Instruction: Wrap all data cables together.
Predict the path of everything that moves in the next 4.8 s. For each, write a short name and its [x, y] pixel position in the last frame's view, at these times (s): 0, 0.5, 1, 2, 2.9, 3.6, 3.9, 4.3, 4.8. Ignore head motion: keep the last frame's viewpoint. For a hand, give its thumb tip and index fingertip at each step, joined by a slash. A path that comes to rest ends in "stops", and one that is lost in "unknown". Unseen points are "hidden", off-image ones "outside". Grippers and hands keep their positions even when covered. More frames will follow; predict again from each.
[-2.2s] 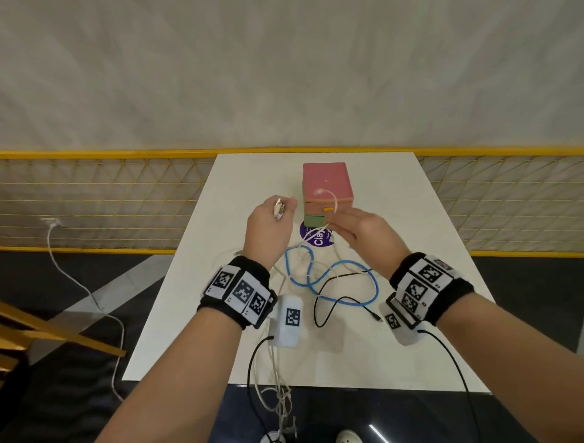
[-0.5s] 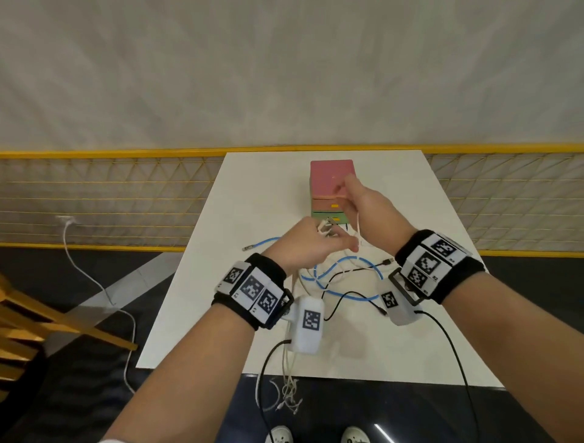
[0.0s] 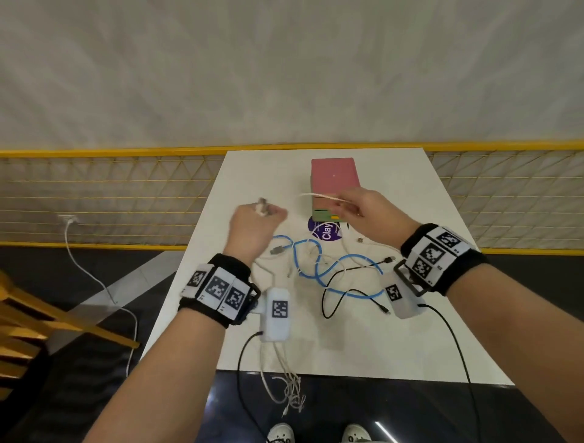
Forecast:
bundle of white data cables: [269, 279] [266, 268] [258, 271] [265, 266] [263, 293] [269, 302] [280, 309] [292, 303] [293, 285]
thin white data cable: [319, 195] [306, 189] [308, 197] [296, 184] [351, 416] [320, 412] [320, 430] [327, 431] [324, 421]
black data cable: [325, 315] [325, 315] [325, 315] [325, 315] [325, 315] [325, 315] [330, 318] [329, 258] [319, 266]
left hand: [281, 212]/[279, 220] [261, 182]/[260, 200] [258, 182]/[254, 184] [259, 163]/[257, 181] [295, 224]/[310, 219] [297, 231]/[309, 233] [309, 241]/[320, 243] [311, 221]/[316, 229] [313, 197]/[316, 200]
right hand: [335, 206]/[332, 210] [344, 196]/[341, 212] [348, 201]/[344, 215] [342, 206]/[337, 220] [321, 306]/[336, 302] [337, 310]/[324, 298] [340, 295]/[343, 300] [330, 282]/[326, 282] [329, 285]/[326, 276]

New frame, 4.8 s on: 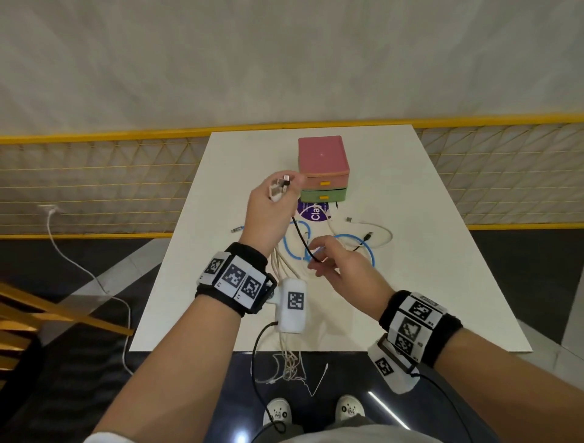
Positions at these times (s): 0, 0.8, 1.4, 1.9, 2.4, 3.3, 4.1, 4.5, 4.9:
bundle of white data cables: [280, 265] [267, 270] [249, 277] [268, 264] [250, 261] [251, 276] [243, 289] [271, 286] [277, 276]
black data cable: [306, 245] [289, 253] [290, 304] [295, 309] [280, 311] [283, 311] [273, 307] [278, 279] [297, 273]
thick white data cable: [385, 231] [385, 231] [385, 231] [385, 231] [385, 231] [385, 231] [385, 231] [307, 203] [295, 235]
left hand: [297, 174]/[300, 178] [295, 174]/[291, 199] [299, 212]/[298, 214] [297, 190]/[298, 208] [245, 157]/[251, 176] [260, 178]/[270, 180] [252, 204]/[256, 215] [282, 188]/[285, 196] [279, 166]/[283, 166]
right hand: [316, 264]/[313, 255] [330, 204]/[323, 207] [315, 328]/[314, 321] [264, 280]/[256, 278] [284, 343]/[287, 355] [325, 272]/[317, 273] [305, 244]/[309, 242] [292, 220]/[291, 222] [299, 242]/[297, 256]

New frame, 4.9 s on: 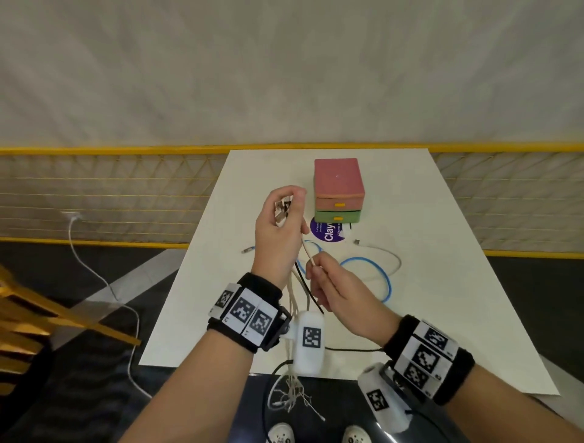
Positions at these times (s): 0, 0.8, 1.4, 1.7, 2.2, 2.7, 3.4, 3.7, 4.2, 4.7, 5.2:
bundle of white data cables: [292, 300] [243, 299] [245, 291] [269, 294] [233, 279] [265, 305] [244, 307] [252, 300] [252, 304] [269, 293] [241, 278]
black data cable: [315, 301] [310, 333] [291, 325] [305, 330] [286, 320] [299, 328] [287, 329] [286, 322] [289, 323] [309, 317] [288, 320]
thick white data cable: [310, 258] [307, 214] [286, 204] [317, 190] [291, 177] [327, 415] hidden hidden hidden hidden hidden
blue network cable: [351, 259] [351, 259] [351, 259] [351, 259] [351, 259] [351, 259] [351, 259] [351, 259] [273, 243] hidden [323, 322]
left hand: [299, 191]/[303, 191] [256, 204]/[259, 221] [254, 180]/[241, 161] [296, 185]/[290, 202] [218, 158]/[224, 180] [308, 235]/[316, 219] [226, 209]/[241, 237] [251, 210]/[253, 237] [265, 228]/[258, 233] [274, 213]/[278, 220] [248, 180]/[255, 184]
right hand: [315, 267]/[312, 280] [360, 220]/[360, 234] [347, 214]/[346, 228] [328, 202]/[328, 216] [327, 244]/[328, 254] [310, 279]/[288, 248] [315, 277]/[303, 279] [304, 267]/[302, 260] [304, 258]/[303, 258] [297, 289]/[293, 285] [366, 270]/[362, 280]

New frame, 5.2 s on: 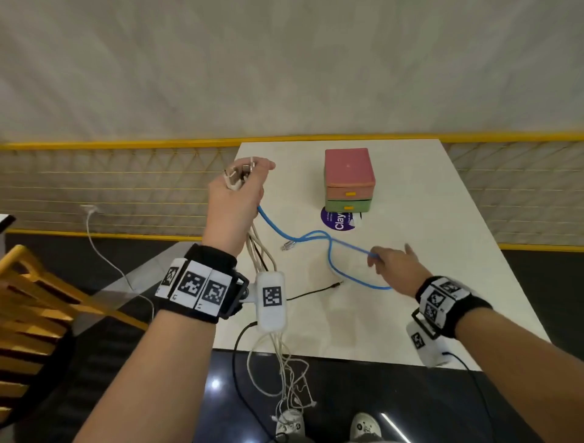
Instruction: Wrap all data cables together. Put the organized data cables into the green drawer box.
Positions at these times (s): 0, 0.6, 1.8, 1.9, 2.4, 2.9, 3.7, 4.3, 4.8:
bundle of white data cables: [258, 256] [271, 262] [288, 261] [300, 262] [304, 244] [305, 249] [293, 243] [296, 249] [322, 282]
black data cable: [303, 295] [316, 292] [326, 298] [334, 295] [305, 235] [305, 231] [296, 232] [299, 236] [308, 278]
blue network cable: [351, 247] [364, 203] [371, 295] [372, 297] hidden hidden [347, 369] [346, 323] [365, 315]
left hand: [265, 163]/[272, 166] [298, 167]/[291, 157] [330, 186]/[333, 179] [345, 186]/[350, 186] [317, 135]/[318, 152] [331, 141]/[329, 158] [303, 127]/[301, 145] [315, 139]/[313, 155] [343, 179]/[337, 192]
right hand: [377, 255]/[373, 265] [375, 227]/[371, 239] [338, 244]/[340, 226] [320, 248]/[318, 210] [316, 269]/[300, 285] [318, 317]/[294, 297] [341, 305]/[352, 326] [351, 301]/[335, 305] [303, 245]/[298, 237]

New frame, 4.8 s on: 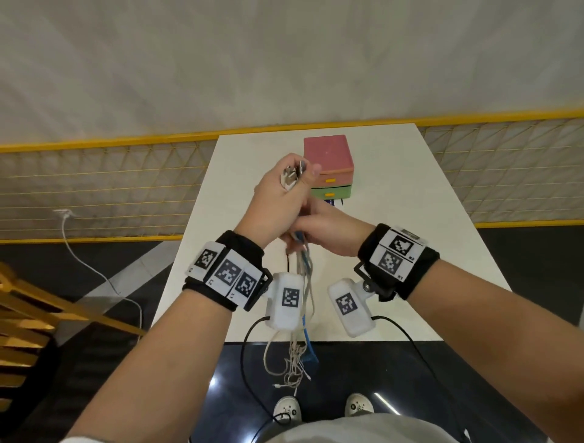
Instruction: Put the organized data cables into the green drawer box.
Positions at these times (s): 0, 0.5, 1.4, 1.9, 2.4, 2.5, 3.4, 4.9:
bundle of white data cables: [302, 265] [319, 268] [363, 267] [385, 255] [410, 241] [398, 241] [325, 194] [328, 186]
black data cable: [288, 262] [288, 258] [323, 295] [358, 287] [395, 272] [390, 270] [336, 259] [343, 200]
blue network cable: [308, 265] [314, 300] [356, 289] [387, 315] [342, 195] [353, 187] [361, 253] [354, 226]
left hand: [316, 162]/[312, 175] [319, 163]/[324, 187] [374, 212]/[371, 190] [344, 203]/[323, 215] [340, 210]/[342, 220] [331, 186]/[339, 198] [302, 145]/[310, 172] [330, 187]/[318, 201]
right hand: [282, 230]/[276, 223] [294, 212]/[310, 218] [336, 232]/[340, 231] [347, 219]/[365, 227] [358, 194]/[365, 214] [363, 195]/[366, 214] [329, 201]/[334, 222] [354, 216]/[349, 232]

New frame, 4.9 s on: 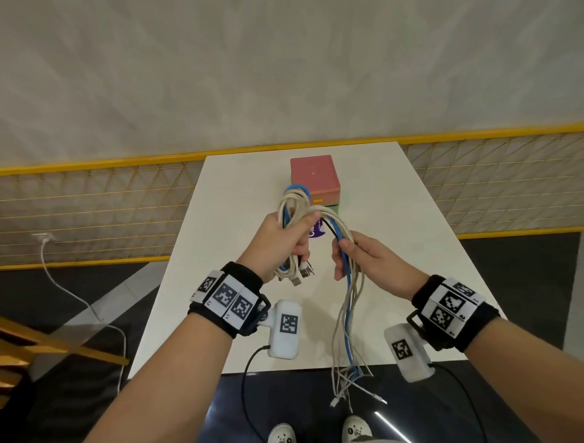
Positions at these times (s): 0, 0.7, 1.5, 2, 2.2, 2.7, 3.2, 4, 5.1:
bundle of white data cables: [315, 212] [306, 215] [268, 209] [246, 187] [276, 239] [292, 242] [284, 219] [283, 216] [278, 234]
blue network cable: [342, 251] [305, 215] [301, 236] [289, 255] [297, 283] [301, 264] [303, 202] [283, 211] [280, 218]
left hand: [316, 214]/[304, 228] [334, 207]/[327, 237] [261, 159]/[267, 175] [272, 159]/[269, 180] [308, 243]/[289, 246] [307, 244]/[304, 252] [317, 209]/[296, 220] [307, 214]/[294, 226] [300, 229]/[296, 234]
right hand: [341, 241]/[337, 256] [317, 234]/[305, 234] [320, 269]/[317, 266] [306, 274]/[304, 288] [324, 255]/[317, 257] [311, 236]/[311, 232] [308, 240]/[303, 236] [320, 246]/[306, 242] [310, 230]/[302, 217]

